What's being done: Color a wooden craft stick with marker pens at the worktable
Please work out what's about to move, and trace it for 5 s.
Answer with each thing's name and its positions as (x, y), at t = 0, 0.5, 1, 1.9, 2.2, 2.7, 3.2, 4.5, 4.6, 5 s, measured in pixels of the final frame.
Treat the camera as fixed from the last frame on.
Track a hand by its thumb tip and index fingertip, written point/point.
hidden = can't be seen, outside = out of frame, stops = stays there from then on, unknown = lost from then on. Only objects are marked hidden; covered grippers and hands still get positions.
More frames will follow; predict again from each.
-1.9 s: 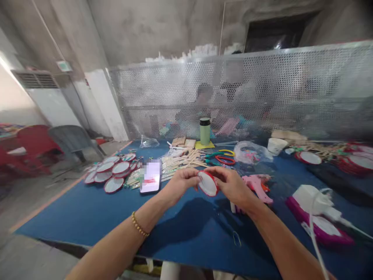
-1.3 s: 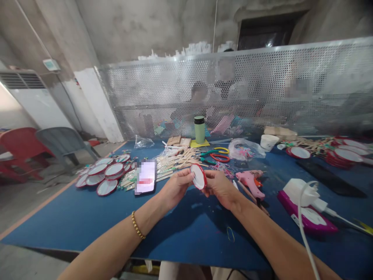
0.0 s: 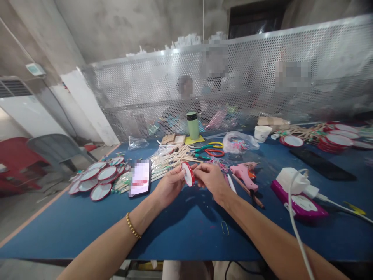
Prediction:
white disc with red rim: (188, 173) (190, 176) (189, 175) (192, 182) (188, 178) (186, 176) (189, 177) (186, 171) (183, 167) (178, 165)
left hand: (189, 169)/(193, 169) (188, 169)/(189, 173) (187, 170)/(188, 172) (192, 175)/(191, 178) (188, 174)/(187, 174) (185, 171)/(187, 172) (188, 172)/(186, 176) (183, 167)/(184, 170) (180, 165)/(180, 168) (175, 162)/(172, 168)
right hand: (191, 170)/(195, 177) (194, 168)/(197, 174) (188, 171)/(189, 173) (192, 166)/(193, 171) (188, 169)/(194, 175) (195, 176)/(185, 170) (195, 165)/(194, 152) (184, 173)/(192, 182) (184, 170)/(193, 182) (183, 181)/(186, 182)

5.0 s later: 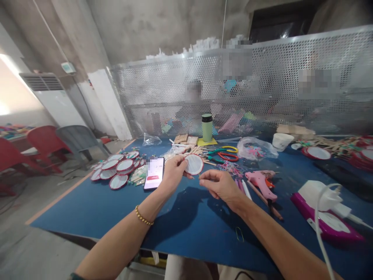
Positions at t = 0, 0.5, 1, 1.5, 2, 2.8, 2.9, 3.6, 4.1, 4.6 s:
white disc with red rim: (194, 164) (196, 166) (197, 167) (197, 167) (197, 167) (197, 168) (197, 168) (197, 168) (200, 169) (203, 182)
left hand: (191, 161)/(188, 166) (192, 163)/(189, 168) (193, 163)/(191, 169) (194, 163)/(193, 168) (195, 164)/(193, 168) (196, 164)/(195, 169) (196, 163)/(195, 169) (196, 164)/(195, 169) (199, 164)/(198, 169) (200, 175)/(200, 181)
right hand: (199, 181)/(201, 181) (198, 180)/(199, 181) (200, 178)/(202, 176) (199, 177)/(202, 174) (203, 177)/(201, 172) (202, 176)/(201, 172) (203, 176)/(201, 172) (203, 178)/(203, 173) (205, 175)/(204, 172) (212, 168)/(207, 169)

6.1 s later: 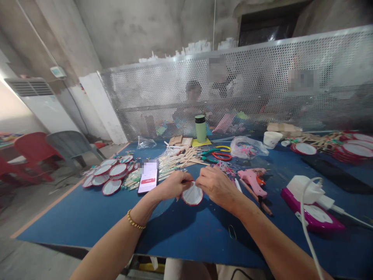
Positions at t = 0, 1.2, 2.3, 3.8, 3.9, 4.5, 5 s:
white disc with red rim: (192, 194) (192, 194) (194, 190) (194, 189) (197, 187) (197, 185) (196, 184)
left hand: (190, 185)/(190, 190) (191, 185)/(189, 190) (191, 181)/(192, 187) (196, 180)/(194, 184) (198, 179)/(196, 184) (197, 174)/(198, 182) (196, 174)/(197, 182)
right hand: (197, 182)/(198, 187) (201, 181)/(199, 187) (203, 174)/(201, 178) (201, 178)/(199, 185) (201, 179)/(199, 187) (200, 179)/(201, 188) (204, 181)/(204, 190)

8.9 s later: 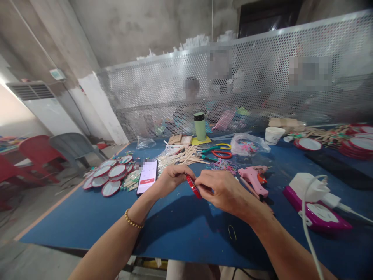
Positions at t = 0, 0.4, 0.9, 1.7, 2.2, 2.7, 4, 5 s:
white disc with red rim: (194, 186) (193, 185) (191, 172) (195, 176) (196, 178) (196, 181) (192, 193) (192, 193)
left hand: (193, 176)/(194, 182) (195, 176)/(193, 181) (184, 165)/(190, 170) (194, 175)/(191, 175) (196, 175)/(191, 185) (197, 177)/(191, 185) (185, 190)/(181, 197) (184, 186)/(177, 195)
right hand: (200, 184)/(201, 193) (201, 183)/(199, 192) (207, 166)/(200, 170) (206, 172)/(200, 173) (209, 176)/(205, 177) (209, 178)/(204, 180) (218, 161)/(217, 165) (235, 169)/(229, 169)

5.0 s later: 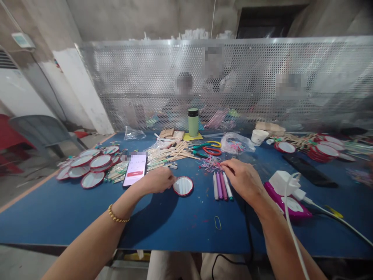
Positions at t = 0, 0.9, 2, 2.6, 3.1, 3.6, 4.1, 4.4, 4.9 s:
wooden craft stick: hidden hidden (204, 159) (195, 162) (199, 180) (203, 189) (199, 193) (198, 187) (202, 192)
white marker with green end: (227, 185) (227, 185) (227, 185) (225, 180) (224, 173) (218, 166) (234, 172) (225, 180) (239, 182)
left hand: (174, 180)/(166, 189) (175, 155)/(176, 161) (197, 169)/(203, 167) (197, 165)/(198, 169) (204, 177)/(203, 175) (215, 186)/(210, 187) (212, 185)/(205, 186) (212, 181)/(205, 188) (214, 184)/(208, 191)
right hand: (224, 165)/(219, 165) (225, 164)/(219, 164) (230, 167)/(229, 172) (229, 182)/(225, 179) (226, 177)/(220, 168) (216, 174)/(215, 162) (222, 162)/(222, 167) (214, 169)/(210, 171) (221, 170)/(216, 174)

